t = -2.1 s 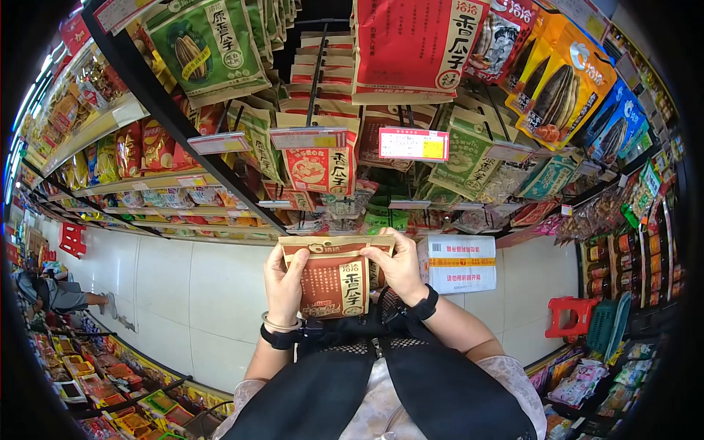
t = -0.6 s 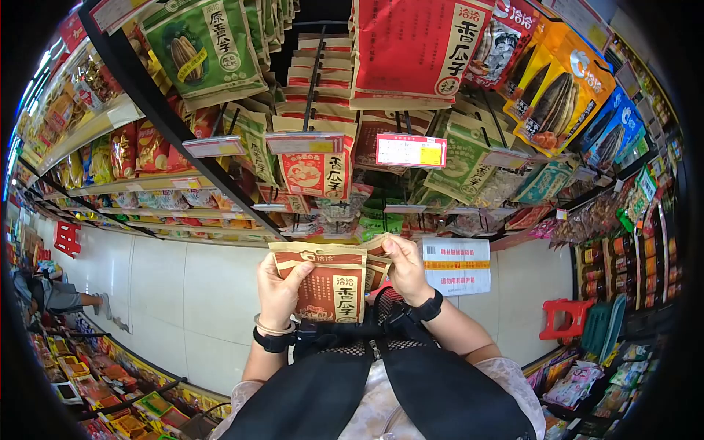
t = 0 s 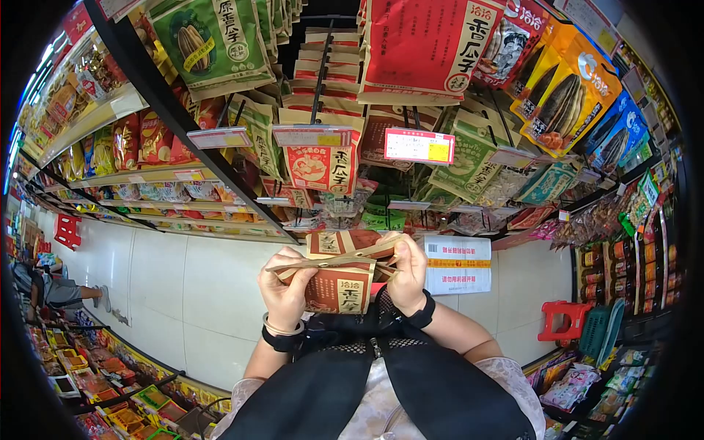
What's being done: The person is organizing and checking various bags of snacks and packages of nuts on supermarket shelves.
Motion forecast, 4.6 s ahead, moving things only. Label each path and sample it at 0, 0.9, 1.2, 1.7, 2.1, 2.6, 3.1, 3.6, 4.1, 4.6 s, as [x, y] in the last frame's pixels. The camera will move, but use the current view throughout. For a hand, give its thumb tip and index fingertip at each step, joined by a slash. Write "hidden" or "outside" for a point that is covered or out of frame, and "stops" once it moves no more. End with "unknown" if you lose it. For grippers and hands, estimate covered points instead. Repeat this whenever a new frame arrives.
brown sunflower seed bag: [350, 245] [397, 200] [399, 170] [398, 167] [394, 157] [392, 164] [392, 164] hidden hidden hidden
brown sunflower seed bag: hidden hidden hidden hidden hidden hidden [385, 238] [397, 181] [394, 169] [392, 161]
brown sunflower seed bag: [332, 286] [294, 273] [284, 272] [286, 271] [290, 270] [317, 269] [336, 269] [317, 266] stops
left hand: [315, 263]/[305, 264] [270, 263]/[258, 263] [257, 263]/[245, 267] [257, 262]/[242, 256] [263, 260]/[254, 265] [298, 255]/[285, 257] [310, 249]/[303, 244] [292, 259]/[283, 250] [285, 256]/[278, 251] [289, 256]/[286, 254]
right hand: [400, 239]/[382, 247] [443, 178]/[427, 184] [455, 139]/[434, 136] [435, 143]/[427, 136] [435, 114]/[428, 120] [358, 248]/[349, 214] [399, 216]/[390, 220] [436, 149]/[426, 143] [428, 122]/[420, 130] [428, 131]/[430, 127]

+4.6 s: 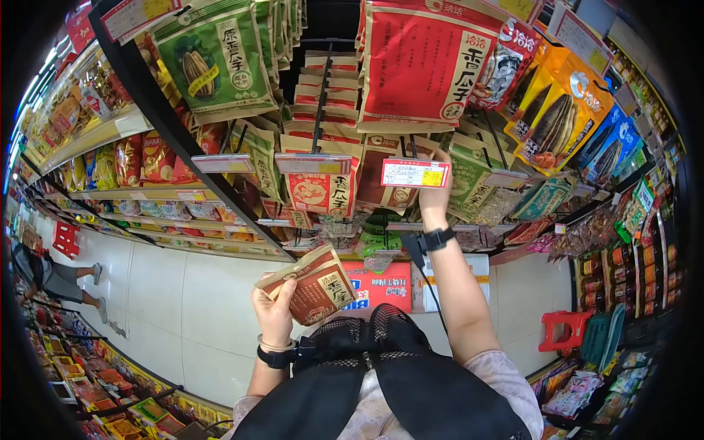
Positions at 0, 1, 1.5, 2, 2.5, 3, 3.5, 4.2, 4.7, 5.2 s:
brown sunflower seed bag: [315, 287] [397, 210] [390, 208] [396, 202] [395, 201] [394, 193] stops
left hand: [291, 277]/[287, 276] [326, 277]/[323, 257] [298, 278]/[298, 267] [298, 275]/[297, 265] [299, 278]/[298, 268] [297, 279]/[297, 268] [311, 277]/[311, 264] [335, 275]/[334, 263] [344, 274]/[341, 262] [338, 278]/[335, 265]
right hand: [424, 155]/[426, 151] [425, 183]/[415, 180] [418, 182]/[408, 178] [423, 176]/[415, 175] [418, 176]/[411, 171] [424, 176]/[428, 165] [485, 182]/[500, 182] [477, 181]/[499, 172] [518, 188]/[535, 184] [486, 172]/[495, 161]

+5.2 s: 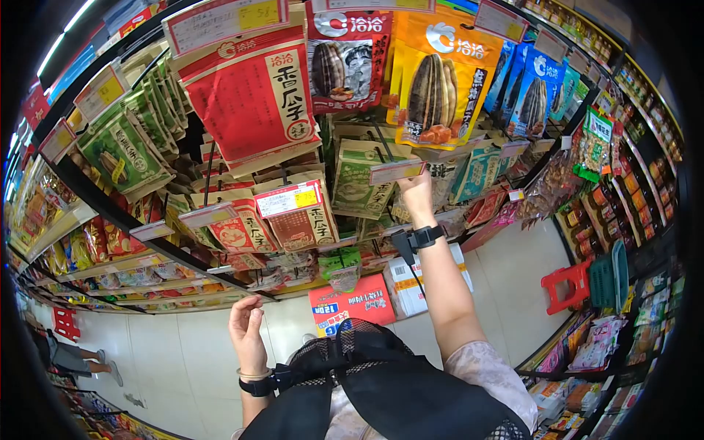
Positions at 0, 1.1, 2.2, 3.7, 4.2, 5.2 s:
green sunflower seed bag: hidden hidden hidden hidden [369, 232] [304, 276]
green sunflower seed bag: [364, 184] [365, 189] [356, 208] [366, 227] [360, 282] [289, 339]
left hand: [258, 308]/[255, 296] [251, 310]/[248, 300] [241, 313]/[238, 303] [245, 315]/[243, 304] [260, 317]/[258, 303] [269, 294]/[277, 284]
right hand: [393, 168]/[400, 154] [388, 149]/[393, 141] [409, 167]/[406, 159] [418, 170]/[416, 161] [423, 235]/[422, 235] [322, 289]/[322, 281]

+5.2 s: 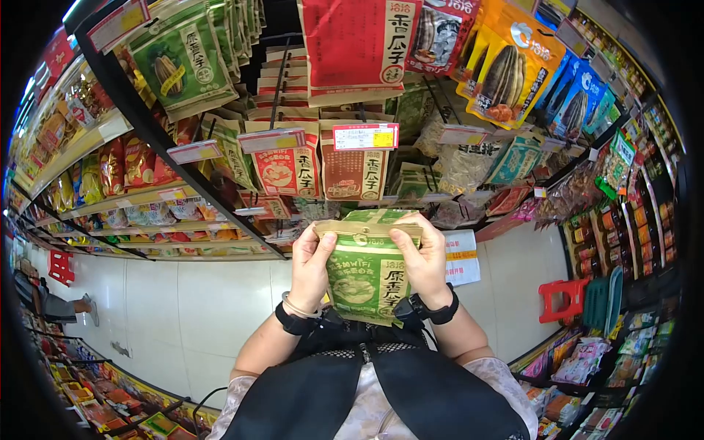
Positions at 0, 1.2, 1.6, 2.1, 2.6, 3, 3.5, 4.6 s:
green sunflower seed bag: [376, 217] [389, 231] [391, 222] [392, 211] [412, 194] [451, 175] [438, 163] [427, 166]
green sunflower seed bag: hidden hidden hidden [360, 249] [342, 243] [318, 240] [311, 249] [311, 246]
green sunflower seed bag: [366, 275] [340, 264] [351, 255] [330, 261] [306, 255] [284, 254] [276, 260] [281, 260]
left hand: [333, 231]/[341, 223] [301, 219]/[312, 210] [326, 240]/[333, 230] [305, 252]/[326, 241] [286, 261]/[299, 245] [258, 262]/[271, 244] [252, 271]/[263, 253] [254, 269]/[266, 253]
right hand: [395, 230]/[394, 224] [378, 265]/[374, 227] [381, 245]/[383, 217] [381, 239]/[372, 216] [415, 232]/[411, 215] [464, 183]/[460, 176] [462, 169]/[457, 163] [462, 171]/[455, 165]

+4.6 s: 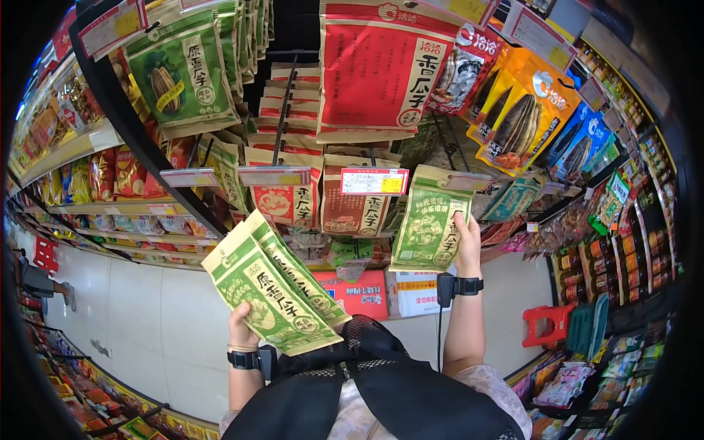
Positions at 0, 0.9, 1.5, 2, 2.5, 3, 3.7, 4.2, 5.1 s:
green sunflower seed bag: [432, 220] [427, 187] [448, 160] stops
green sunflower seed bag: [303, 279] [302, 271] [326, 279] [391, 272] [442, 261] [448, 221] [441, 217] [440, 217] [425, 214]
green sunflower seed bag: [272, 291] [272, 285] [283, 286] [328, 295] [291, 281] [285, 280] [279, 280] stops
left hand: [244, 301]/[256, 283] [244, 292]/[257, 275] [265, 296]/[270, 274] [313, 303]/[316, 278] [269, 294]/[270, 271] [259, 291]/[263, 271] [258, 294]/[259, 273] unknown
right hand: [459, 210]/[452, 203] [452, 180]/[452, 175] [407, 235]/[412, 223] [374, 285]/[365, 267] [446, 261]/[443, 248] [457, 217]/[455, 208] [453, 214]/[450, 205] stops

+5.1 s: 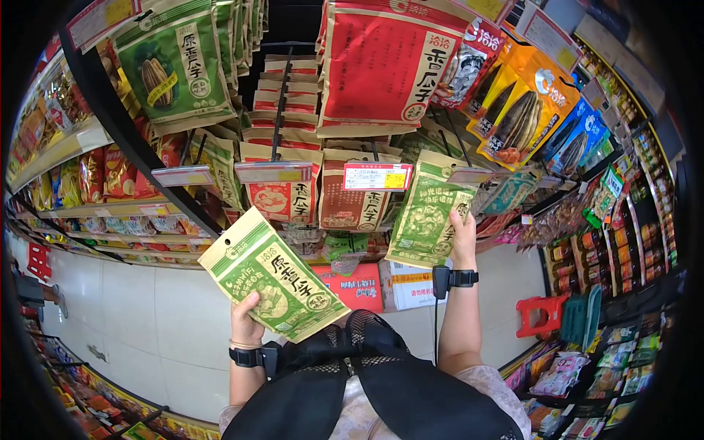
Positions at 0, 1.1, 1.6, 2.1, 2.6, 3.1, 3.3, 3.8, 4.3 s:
green sunflower seed bag: [430, 210] [422, 201] [450, 160] stops
green sunflower seed bag: [274, 278] hidden [270, 277] [331, 284] [411, 263] [433, 214] stops
right hand: [451, 208]/[450, 198] [450, 197]/[448, 190] [445, 197]/[463, 192] [351, 295]/[345, 269] [429, 257]/[429, 245] [453, 206]/[452, 198] [453, 199]/[451, 192] stops

